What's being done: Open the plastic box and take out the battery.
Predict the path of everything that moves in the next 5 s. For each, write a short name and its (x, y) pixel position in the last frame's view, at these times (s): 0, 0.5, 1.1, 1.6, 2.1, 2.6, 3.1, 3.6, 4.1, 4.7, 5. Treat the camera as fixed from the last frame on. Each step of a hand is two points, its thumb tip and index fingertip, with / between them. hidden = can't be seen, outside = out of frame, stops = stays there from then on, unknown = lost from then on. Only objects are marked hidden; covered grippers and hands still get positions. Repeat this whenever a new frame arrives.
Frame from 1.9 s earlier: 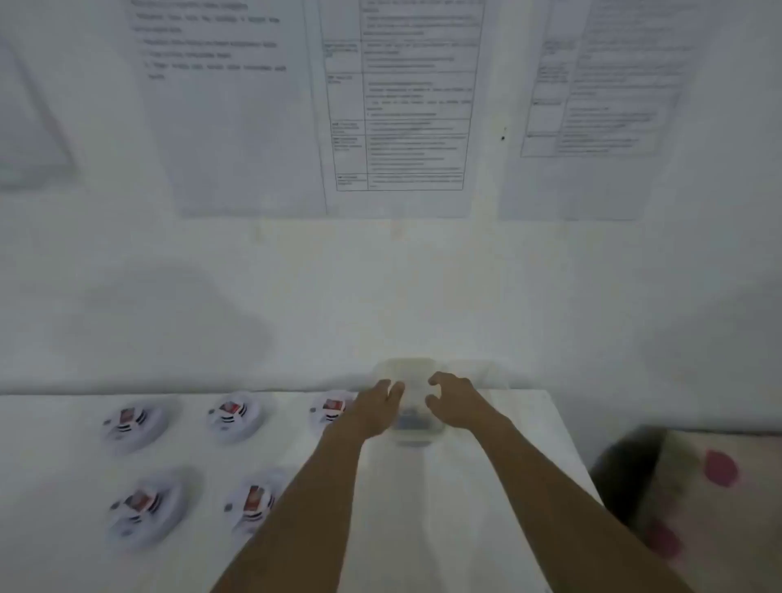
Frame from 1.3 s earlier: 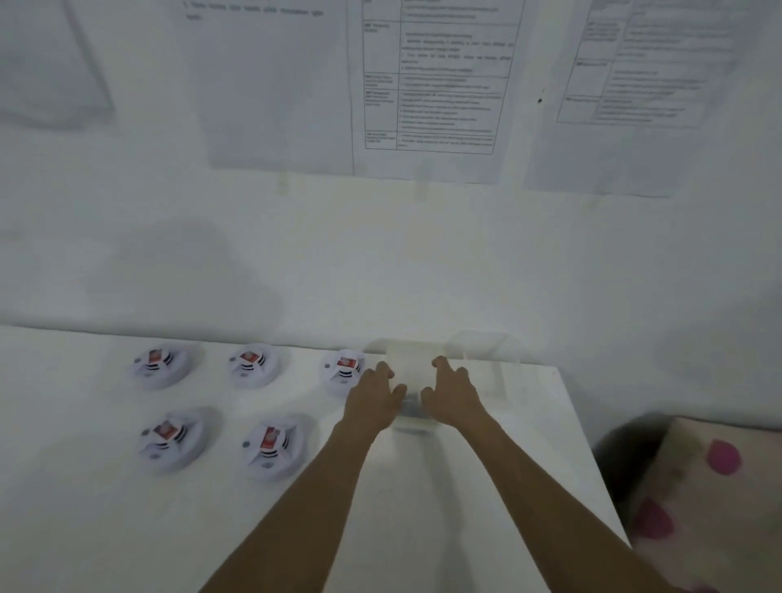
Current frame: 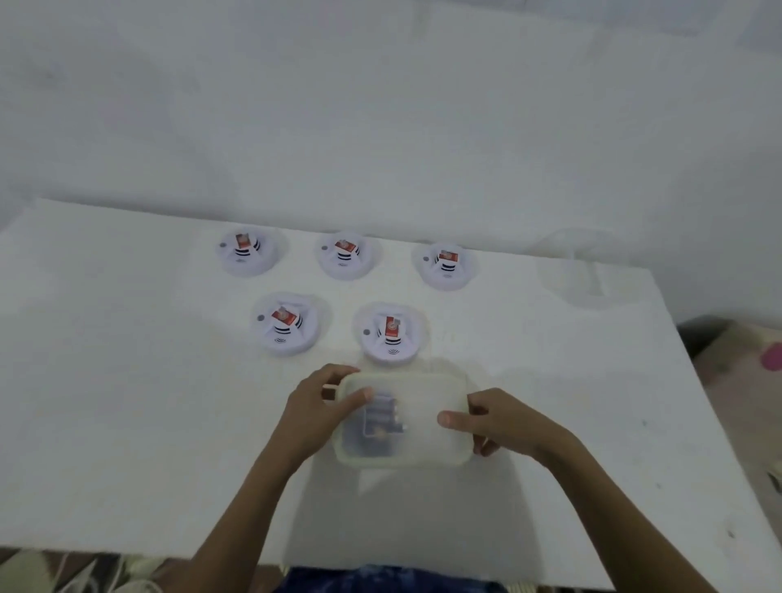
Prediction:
clear plastic box: (403, 428) (392, 428) (390, 428) (391, 429) (377, 440) (372, 440) (373, 439) (372, 439) (370, 438) (367, 448) (367, 448)
green-rimmed box lid: (403, 417) (393, 419) (391, 419) (393, 419) (377, 429) (373, 429) (374, 429) (373, 429) (372, 428) (394, 369) (391, 369)
left hand: (370, 391)/(362, 377) (358, 385)/(334, 405) (358, 382)/(338, 395) (356, 384)/(327, 402) (344, 366)/(336, 350) (347, 406)/(341, 379) (346, 395)/(348, 368) (345, 392)/(350, 369) (343, 389)/(332, 389) (320, 366)/(328, 368) (322, 372)/(333, 375)
right hand: (438, 415)/(454, 429) (427, 417)/(428, 426) (425, 420)/(434, 432) (428, 413)/(438, 394) (399, 451)/(404, 387) (400, 438)/(401, 418) (401, 417)/(404, 422) (401, 416)/(396, 421) (410, 411)/(415, 419) (463, 373)/(450, 369) (445, 377)/(451, 357)

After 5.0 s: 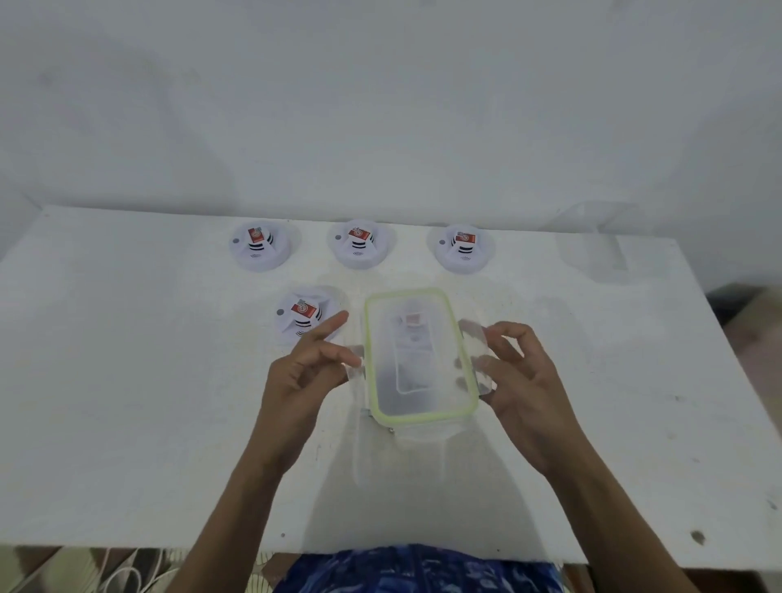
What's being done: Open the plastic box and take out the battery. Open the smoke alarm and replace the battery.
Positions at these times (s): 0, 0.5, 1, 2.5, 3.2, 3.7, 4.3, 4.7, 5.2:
clear plastic box: (401, 438) (401, 438) (405, 428) (559, 251) (539, 241) (549, 240) (542, 243) stops
green-rimmed box lid: (419, 357) (425, 363) (450, 369) (710, 255) (640, 261) (661, 257) (652, 260) stops
left hand: (350, 364)/(361, 366) (362, 373)/(361, 358) (373, 410)/(376, 386) (530, 248)/(519, 236) (516, 237)/(502, 225) (530, 235)/(514, 221) (443, 275)/(442, 263) (412, 324)/(398, 299) (420, 318)/(395, 295)
right hand: (475, 362)/(480, 341) (449, 393)/(462, 337) (482, 391)/(470, 378) (766, 266)/(753, 256) (685, 268)/(679, 274) (695, 257)/(698, 242) (547, 276)/(536, 267) (446, 321)/(444, 306) (439, 323)/(436, 316)

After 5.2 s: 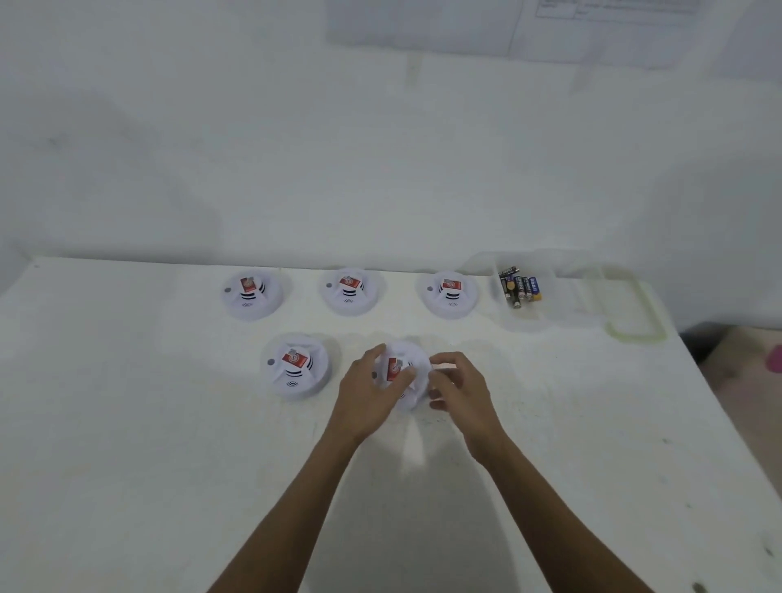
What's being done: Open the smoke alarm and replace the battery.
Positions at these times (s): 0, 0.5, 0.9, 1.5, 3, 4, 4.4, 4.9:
white smoke alarm: (401, 373) (393, 385) (393, 395) (389, 395) (373, 394) (379, 398) stops
white mounting plate: hidden (400, 384) (399, 392) (394, 391) (449, 415) (472, 426) stops
blue and yellow battery: hidden hidden hidden hidden (373, 381) (377, 386) (378, 383) (398, 374)
left hand: (411, 367)/(386, 344) (368, 351)/(413, 358) (375, 368)/(418, 362) (367, 370)/(410, 361) (360, 367)/(407, 364) (361, 370)/(407, 362) stops
right hand: (430, 372)/(427, 364) (419, 382)/(418, 371) (378, 396)/(418, 364) (367, 404)/(415, 355) (434, 425)/(451, 408) (393, 386)/(400, 377) (390, 374)/(406, 371) (398, 369)/(414, 365)

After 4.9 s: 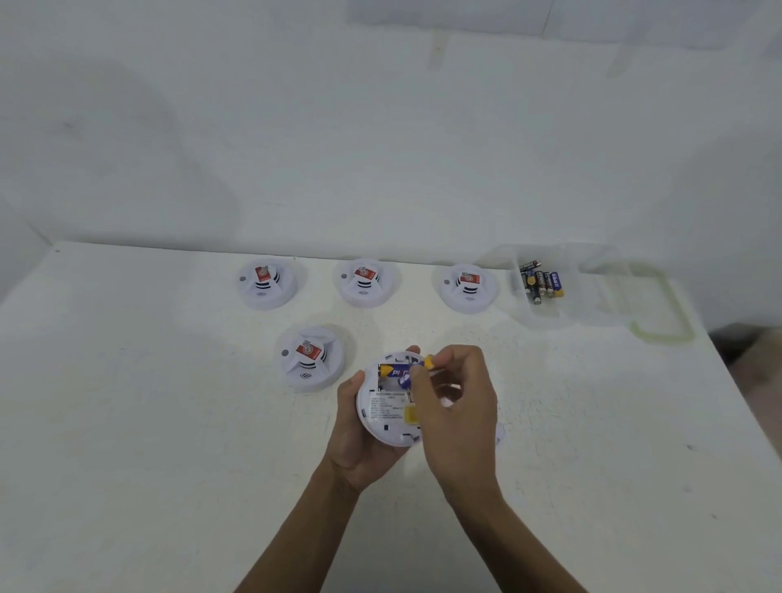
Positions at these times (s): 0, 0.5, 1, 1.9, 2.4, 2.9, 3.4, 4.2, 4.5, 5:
white smoke alarm: (398, 399) (396, 397) (402, 408) (402, 404) (428, 379) (510, 356) (550, 350) (535, 350) (526, 352) (524, 356)
blue and yellow battery: (415, 373) hidden hidden (479, 333) (579, 302) (610, 303) (589, 312) (582, 311) stops
blue and yellow battery: (393, 370) (384, 368) (410, 362) (460, 350) (573, 299) (617, 298) hidden hidden hidden hidden
left hand: (379, 370)/(422, 362) (377, 368)/(421, 364) (378, 376)/(418, 367) (385, 375)/(425, 368) (414, 351)/(456, 347) (498, 328)/(535, 328) (542, 325)/(565, 322) (526, 325)/(551, 322) (518, 327)/(543, 325) (515, 333)/(539, 328)
right hand: (416, 367)/(432, 364) (396, 381)/(387, 367) (396, 381)/(384, 373) (451, 343)/(444, 333) (570, 293)/(561, 289) (615, 294)/(608, 289) (594, 304)/(594, 310) (553, 291)/(544, 270) (548, 290)/(541, 271) (550, 286)/(544, 275)

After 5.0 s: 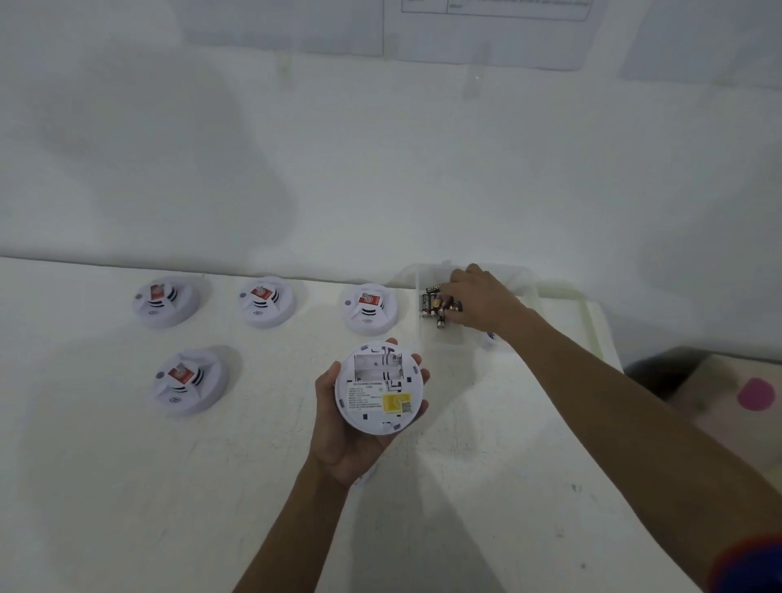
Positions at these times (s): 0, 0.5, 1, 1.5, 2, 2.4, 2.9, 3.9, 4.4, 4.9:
white smoke alarm: (379, 388) (360, 395) (317, 390) (254, 396) (232, 402) (221, 408) (223, 410) (216, 404) (232, 401) (233, 400)
black Eveready battery: hidden hidden (429, 298) (335, 349) (271, 375) (221, 366) (222, 370) (213, 371) (235, 372) (235, 370)
black Eveready battery: hidden hidden hidden (347, 364) (312, 384) (252, 386) hidden hidden (259, 367) (234, 355)
left hand: (363, 364)/(407, 356) (345, 370)/(390, 363) (299, 365)/(351, 357) (230, 369)/(291, 361) (208, 374)/(267, 369) (193, 379)/(257, 368) (191, 382)/(248, 374) (184, 376)/(242, 367) (207, 373)/(267, 369) (206, 374)/(264, 368)
right hand: (448, 309)/(446, 297) (450, 311)/(443, 294) (429, 285)/(428, 284) (333, 331)/(321, 339) (277, 359)/(297, 355) (213, 369)/(223, 357) (202, 396)/(205, 374) (215, 396)/(210, 372) (230, 358)/(232, 360) (228, 367)/(209, 339)

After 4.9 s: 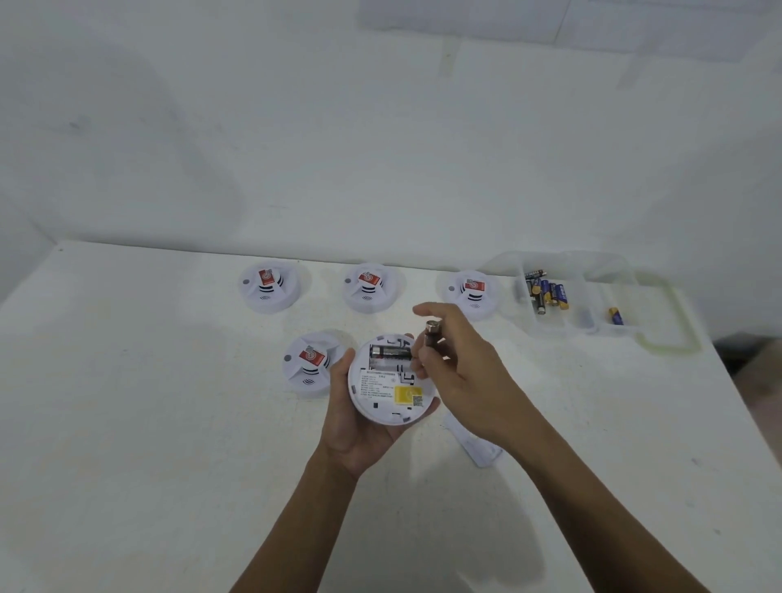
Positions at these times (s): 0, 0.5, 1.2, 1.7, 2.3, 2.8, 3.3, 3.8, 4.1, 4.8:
white mounting plate: (475, 441) (475, 441) (475, 441) (471, 430) (466, 417) (472, 416) (465, 370) (409, 379) (401, 372) (398, 373)
black Eveready battery: (433, 333) (399, 354) (388, 361) (390, 359) (390, 367) (390, 371) (388, 370) (378, 368) hidden hidden
right hand: (423, 345)/(411, 318) (413, 351)/(414, 340) (412, 369)/(414, 359) (415, 373)/(414, 356) (456, 408)/(480, 385) (460, 418)/(472, 409) (447, 371)/(474, 387) (382, 385)/(412, 348) (373, 384)/(406, 349) (372, 383)/(400, 350)

